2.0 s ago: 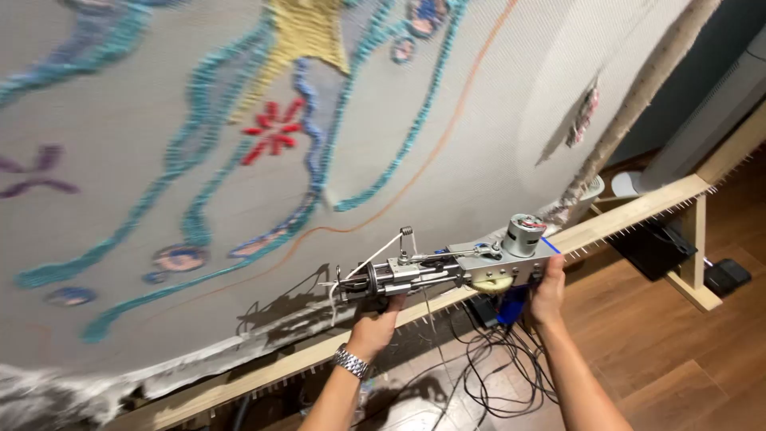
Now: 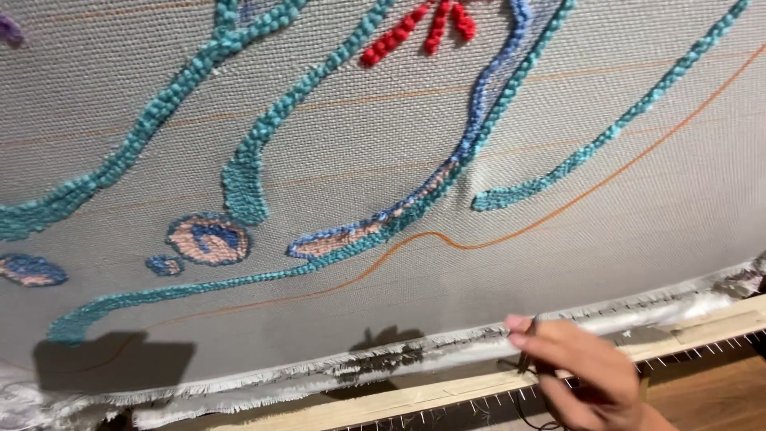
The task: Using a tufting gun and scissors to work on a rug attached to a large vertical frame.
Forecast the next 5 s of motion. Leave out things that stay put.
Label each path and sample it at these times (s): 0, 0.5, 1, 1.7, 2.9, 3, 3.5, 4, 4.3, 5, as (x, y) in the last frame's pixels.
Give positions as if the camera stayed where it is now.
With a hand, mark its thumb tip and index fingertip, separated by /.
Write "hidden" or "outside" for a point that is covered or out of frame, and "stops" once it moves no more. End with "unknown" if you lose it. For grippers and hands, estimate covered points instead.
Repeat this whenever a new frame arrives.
silver scissors: (528, 341) (530, 333) (527, 332) (512, 307) (490, 287) (505, 286) (486, 303) (506, 319) (491, 322) (496, 332)
right hand: (537, 377)/(516, 343) (463, 296)/(461, 274) (456, 295)/(448, 270) (450, 271)/(446, 247) (435, 237)/(430, 231) (442, 246)/(434, 235) (426, 252)/(425, 250) (439, 271)/(435, 257) (429, 264)/(423, 258) (423, 274)/(420, 262)

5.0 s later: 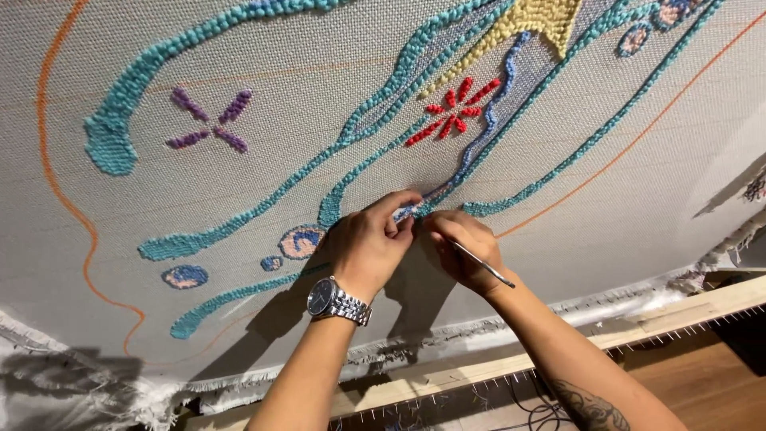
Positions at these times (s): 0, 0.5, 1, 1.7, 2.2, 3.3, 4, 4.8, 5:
left hand: (407, 224)/(418, 200) (409, 224)/(422, 200) (410, 224)/(422, 201) (410, 225)/(421, 204) (410, 227)/(421, 205) (394, 242)/(417, 195) (396, 238)/(419, 193) (403, 224)/(418, 199) (402, 223)/(418, 201)
right hand: (428, 227)/(425, 221) (428, 228)/(425, 223) (435, 231)/(431, 226) (430, 230)/(429, 227) (432, 231)/(429, 227) (424, 242)/(423, 239) (420, 239)/(418, 236) (424, 226)/(421, 224) (432, 228)/(429, 228)

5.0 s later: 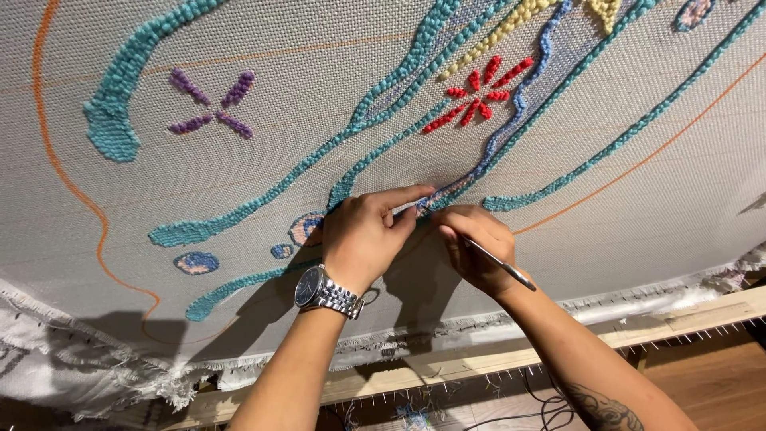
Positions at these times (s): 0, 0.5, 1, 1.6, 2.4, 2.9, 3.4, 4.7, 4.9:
silver scissors: (488, 254) (486, 250) (486, 252) (480, 249) (482, 251) (476, 250) (473, 249) (489, 252) (484, 249)

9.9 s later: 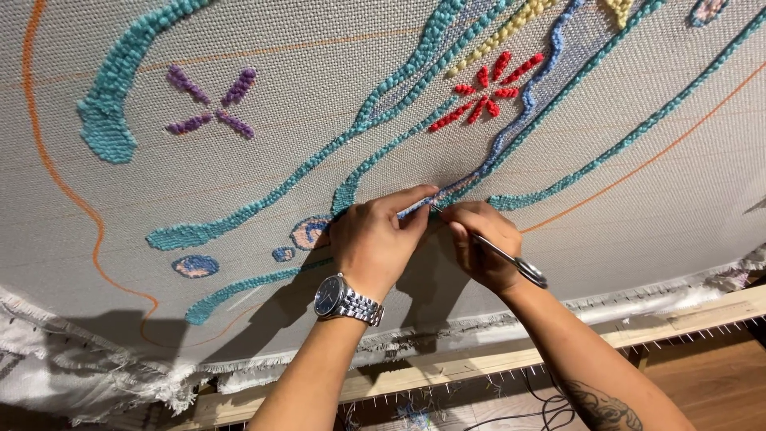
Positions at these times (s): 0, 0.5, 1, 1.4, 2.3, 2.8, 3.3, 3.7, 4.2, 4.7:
right hand: (452, 218)/(445, 215) (449, 214)/(444, 211) (445, 212)/(442, 209) (454, 214)/(446, 210) (455, 212)/(449, 208) (459, 212)/(451, 209) (458, 212)/(448, 208) (461, 217)/(449, 213) (449, 210)/(444, 212) (467, 213)/(457, 207)

